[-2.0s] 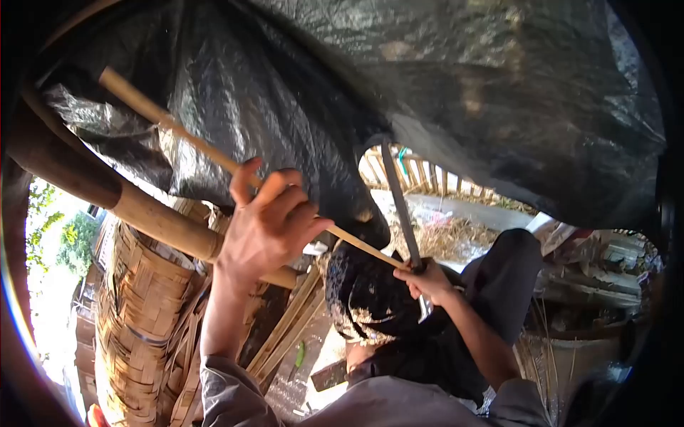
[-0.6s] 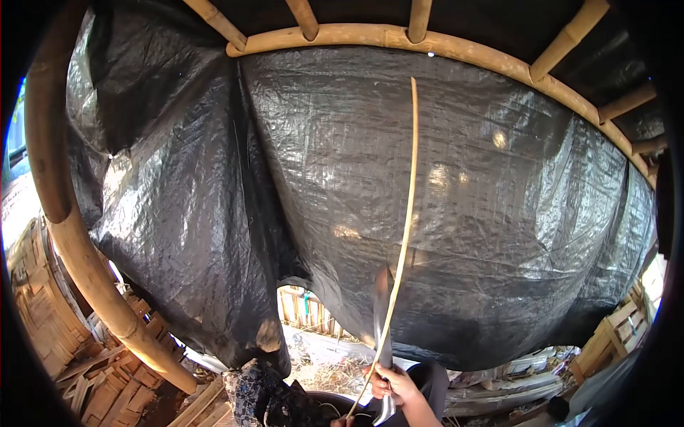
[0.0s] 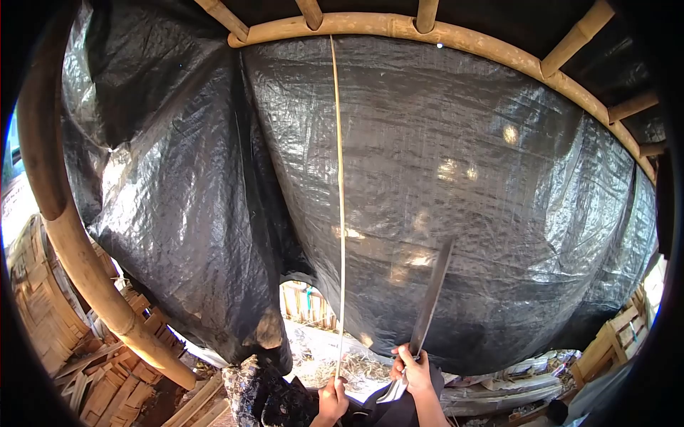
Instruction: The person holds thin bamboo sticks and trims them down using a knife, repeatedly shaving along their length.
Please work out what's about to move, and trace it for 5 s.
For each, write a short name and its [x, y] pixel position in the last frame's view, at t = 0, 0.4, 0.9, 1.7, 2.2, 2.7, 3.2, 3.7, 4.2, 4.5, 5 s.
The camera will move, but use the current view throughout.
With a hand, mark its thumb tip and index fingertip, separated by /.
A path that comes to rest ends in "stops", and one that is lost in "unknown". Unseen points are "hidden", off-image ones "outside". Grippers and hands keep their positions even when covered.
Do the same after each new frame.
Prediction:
thin bamboo stick: [342, 213] [308, 222] [299, 229] [283, 277] [262, 258] [221, 276] [263, 347] [240, 356] [305, 393] [341, 353] [306, 382]
long knife with metal handle: [426, 318] [431, 331] [431, 333] [428, 334] [429, 335] [430, 336] [413, 343] [422, 334] [411, 331] stops
left hand: [341, 381]/[343, 383] [336, 387]/[333, 385] [327, 378]/[334, 379] [307, 335]/[314, 337] [270, 271]/[278, 280] [219, 375]/[222, 374] [276, 313]/[279, 318] [231, 385]/[234, 387] [296, 401]/[281, 376] [340, 357]/[334, 344] outside
right hand: [401, 347]/[395, 353] [416, 346]/[408, 357] [415, 347]/[407, 359] [414, 346]/[407, 358] [413, 348]/[408, 360] [415, 353]/[410, 365] [392, 359]/[393, 367] [400, 360]/[408, 366] [390, 354]/[396, 359] stops

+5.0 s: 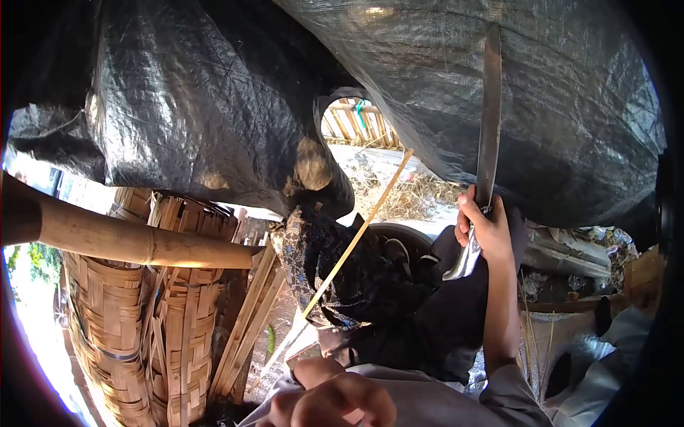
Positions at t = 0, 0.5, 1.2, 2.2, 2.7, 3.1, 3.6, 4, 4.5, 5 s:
thin bamboo stick: [342, 259] [342, 259] [371, 211] [331, 283] [342, 268] [347, 243] [339, 297] [352, 282] [331, 296] [330, 307]
long knife with metal handle: [488, 155] [483, 160] [450, 157] [399, 203] [352, 253] [364, 222] [364, 250] [351, 262] [324, 275] [336, 262]
left hand: outside outside [371, 219]/[376, 221] [327, 288]/[333, 287] [338, 272]/[341, 273] [357, 223]/[362, 230] [349, 260]/[359, 261] [348, 289]/[353, 290] [329, 313]/[326, 305] [326, 323]/[323, 315]
right hand: [458, 195]/[468, 209] [456, 194]/[465, 201] [427, 208]/[437, 210] [401, 251]/[417, 264] [375, 273]/[392, 280] [384, 255]/[401, 267] [383, 270]/[407, 277] [377, 282]/[401, 283] [361, 293]/[375, 283] [363, 272]/[380, 267]

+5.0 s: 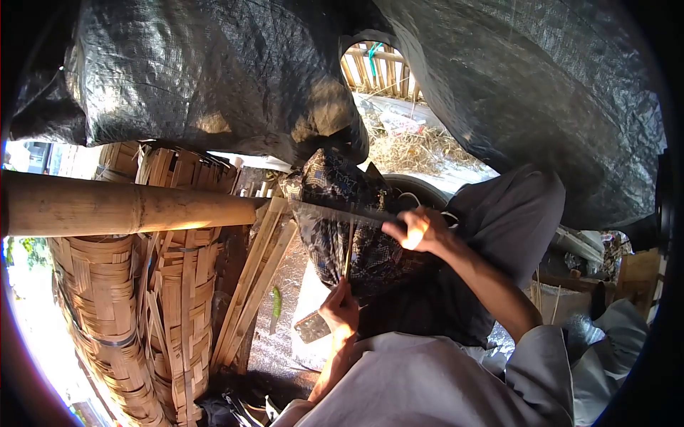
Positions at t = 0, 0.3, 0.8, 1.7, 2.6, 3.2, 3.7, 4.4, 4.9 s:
thin bamboo stick: [347, 267] [345, 271] [346, 256] [351, 259] [354, 254] [350, 272] [353, 242] [348, 258] [346, 259]
long knife with metal handle: [358, 217] [355, 216] [339, 237] [378, 166] [366, 181] [353, 182] [342, 204] [321, 222] [325, 217]
left hand: [347, 287]/[344, 278] [344, 291]/[342, 285] [341, 248]/[352, 256] [350, 265]/[354, 269] [353, 274]/[350, 268] [350, 280]/[344, 280] [357, 233]/[352, 230] [350, 246]/[352, 237] [353, 241]/[348, 237]
right hand: [389, 229]/[406, 224] [389, 235]/[401, 229] [382, 253]/[393, 237] [405, 200]/[415, 213] [400, 199]/[418, 203] [390, 218]/[396, 222] [376, 235]/[386, 237] [354, 240]/[370, 233] [358, 236]/[370, 235]

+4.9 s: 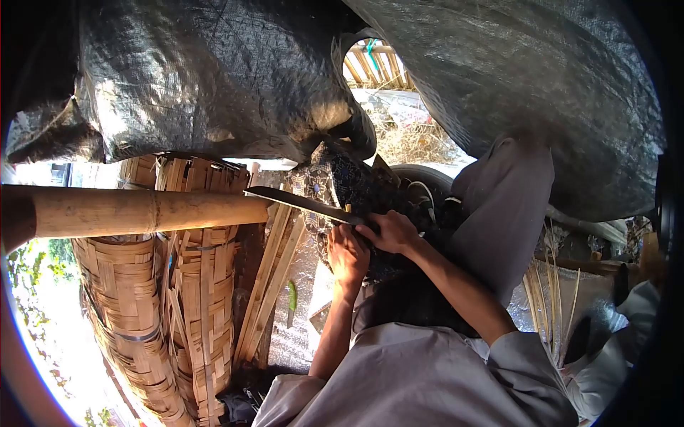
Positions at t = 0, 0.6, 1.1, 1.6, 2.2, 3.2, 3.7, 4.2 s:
thin bamboo stick: [348, 251] [345, 275] [346, 285] stops
long knife with metal handle: [326, 211] [316, 223] [315, 222] [314, 236] [314, 244] [327, 210] [316, 224] [314, 229]
left hand: [354, 233]/[349, 229] [346, 231]/[351, 244] [341, 231]/[346, 246] [337, 238]/[341, 248] [336, 237]/[340, 248] [341, 234]/[351, 242] [344, 232]/[349, 244] [338, 235]/[346, 245]
right hand: [358, 228]/[372, 226] [355, 239]/[368, 228] [349, 236]/[365, 229] [346, 243]/[363, 232] [350, 246]/[368, 233] [362, 229]/[373, 231] [352, 238]/[370, 231] [352, 242]/[369, 234]

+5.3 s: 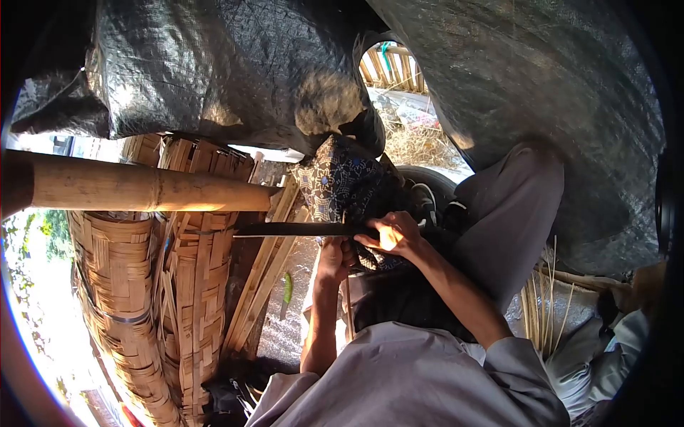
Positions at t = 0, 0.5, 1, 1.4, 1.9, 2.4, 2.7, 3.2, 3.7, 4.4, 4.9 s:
thin bamboo stick: [346, 278] [347, 280] [353, 284] [353, 284] [352, 281] [351, 279] [357, 287] [346, 282] [347, 281] [351, 282] [308, 242]
long knife with metal handle: [318, 230] [320, 242] [336, 198] [333, 207] [328, 219] [320, 228] [344, 184] [382, 169] [423, 196] [429, 239] [434, 251]
left hand: [343, 228]/[341, 241] [340, 229]/[341, 245] [351, 239]/[349, 258] [355, 236]/[361, 251] [353, 230]/[360, 242] [352, 231]/[356, 242] [359, 243]/[364, 259] [339, 235]/[352, 245] [340, 238]/[352, 244] [348, 282]/[355, 284] [332, 230]/[318, 242]
right hand: [357, 240]/[374, 228] [362, 245]/[380, 231] [366, 222]/[384, 216] [371, 224]/[389, 220] [372, 234]/[386, 228] [364, 240]/[379, 228] [374, 205]/[392, 204] [397, 192]/[401, 200] [406, 220]/[415, 224] [429, 220]/[429, 225] [431, 237]/[432, 242]

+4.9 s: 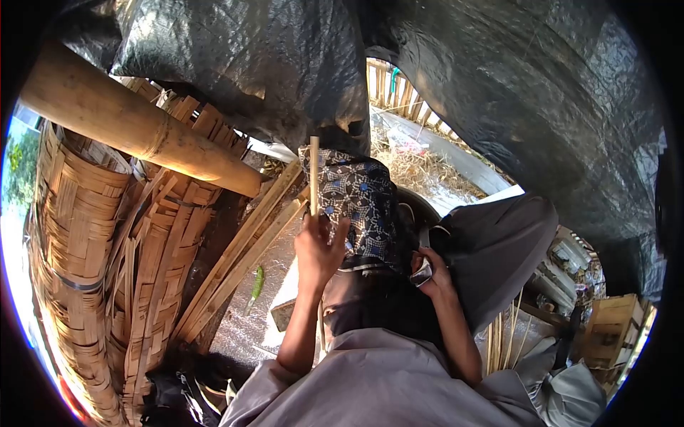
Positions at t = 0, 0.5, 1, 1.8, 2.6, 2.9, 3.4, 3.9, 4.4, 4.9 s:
thin bamboo stick: [315, 230] [304, 228] [308, 203] [452, 257] [505, 184] [405, 202] [378, 195] [369, 128] [356, 217] [349, 240]
long knife with metal handle: [423, 262] [422, 261] [416, 261] [409, 265] [411, 262] [412, 261] [443, 221] [472, 199] [457, 202] [391, 191]
left hand: [344, 222]/[325, 232] [317, 237]/[310, 234] [332, 204]/[323, 194] [528, 155]/[524, 162] [539, 166]/[536, 166] [417, 199]/[417, 209] [374, 199]/[376, 200] [372, 127]/[375, 137] [354, 227]/[359, 241] [347, 256]/[351, 267]
right hand: [422, 248]/[422, 253] [419, 251]/[420, 255] [414, 251]/[412, 254] [411, 250]/[411, 252] [416, 249]/[410, 251] [412, 248]/[408, 249] [436, 240]/[434, 226] [462, 224]/[463, 207] [442, 232]/[446, 214] [411, 260]/[416, 226]

